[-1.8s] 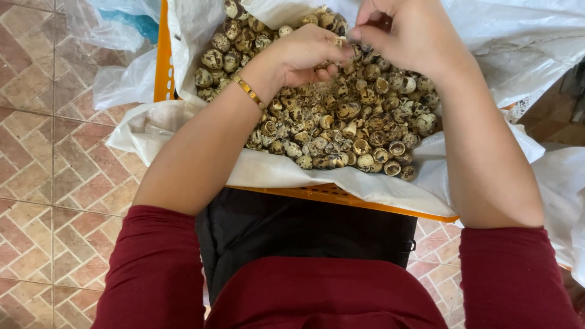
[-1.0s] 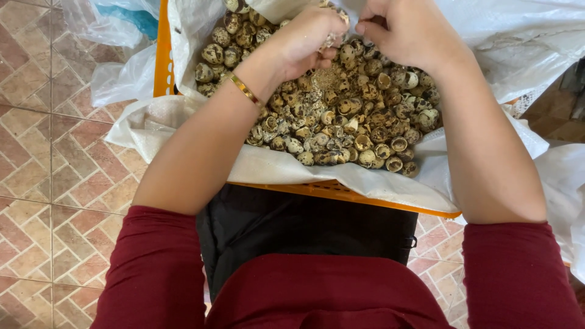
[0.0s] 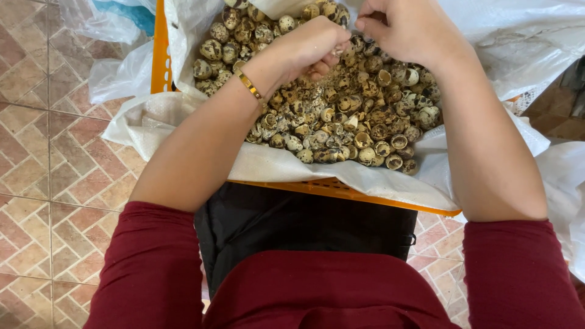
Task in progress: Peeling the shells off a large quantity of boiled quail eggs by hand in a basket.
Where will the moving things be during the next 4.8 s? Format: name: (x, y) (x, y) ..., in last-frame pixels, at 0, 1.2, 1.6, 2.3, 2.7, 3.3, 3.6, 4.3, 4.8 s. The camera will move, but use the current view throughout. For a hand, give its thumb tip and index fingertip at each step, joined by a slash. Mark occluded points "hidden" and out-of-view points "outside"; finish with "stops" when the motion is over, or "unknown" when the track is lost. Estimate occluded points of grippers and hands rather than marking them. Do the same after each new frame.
handful of crushed quail eggshells: (338, 49) (344, 47) (342, 47) (338, 55) (340, 57) (338, 55) (346, 60) (343, 52) (345, 57)
left hand: (347, 36)/(343, 51) (353, 27)/(339, 51) (341, 41)/(345, 53) (354, 31)/(352, 57) (354, 43)/(348, 56) (355, 42)/(362, 49) (352, 54)/(363, 60) (359, 29)/(353, 52) (351, 48)/(345, 59)

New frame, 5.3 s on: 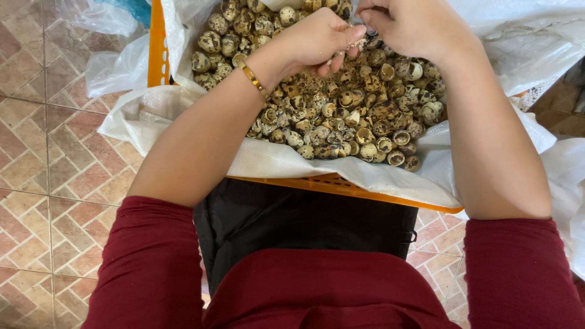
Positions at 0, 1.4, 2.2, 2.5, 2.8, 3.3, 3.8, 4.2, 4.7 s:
left hand: (365, 29)/(353, 57) outside/(336, 25) (346, 30)/(343, 56) (328, 75)/(341, 73) (351, 76)/(341, 76) (327, 73)/(339, 74) (326, 83)/(333, 84) (335, 90)/(343, 87) (335, 73)/(337, 83)
right hand: (367, 14)/(367, 27) (336, 98)/(320, 81) (388, 100)/(355, 98) (424, 75)/(377, 92) (398, 84)/(412, 91) (387, 96)/(362, 87) (370, 114)/(387, 100) (399, 81)/(401, 93) (376, 101)/(381, 107)

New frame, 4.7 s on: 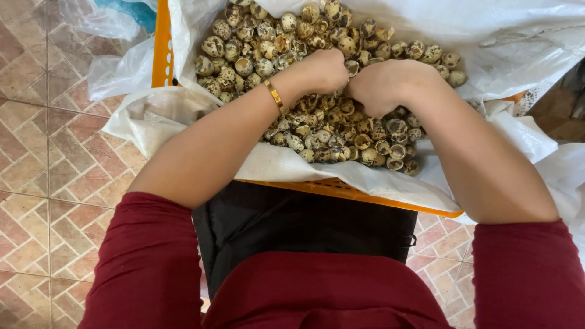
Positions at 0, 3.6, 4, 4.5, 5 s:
handful of crushed quail eggshells: hidden (342, 25) (328, 35) (335, 23) (334, 38)
left hand: (336, 76)/(338, 85) (350, 1)/(354, 28) (352, 2)/(350, 26) (348, 5)/(358, 15) (344, 38)/(349, 38)
right hand: (376, 103)/(381, 109) (386, 5)/(378, 20) (391, 32)/(380, 44) unknown

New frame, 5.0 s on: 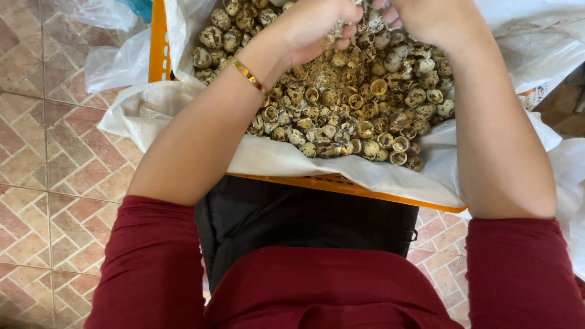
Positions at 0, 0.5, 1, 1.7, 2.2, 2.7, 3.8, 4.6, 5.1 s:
handful of crushed quail eggshells: (336, 29) (355, 28) (355, 17) (349, 13) (339, 13) (360, 12) hidden (351, 15) (342, 9)
left hand: (346, 29)/(352, 28) (362, 6)/(368, 18) outside/(358, 22) outside/(356, 32) outside/(359, 13) outside/(368, 17) (382, 8)/(376, 3) (345, 3)/(355, 9) outside/(340, 23)
right hand: outside/(373, 6) (369, 0)/(349, 22) (362, 32)/(357, 24) outside/(361, 11) outside/(359, 11) outside/(359, 11) (359, 40)/(354, 29) (379, 6)/(373, 21) (392, 2)/(382, 12)

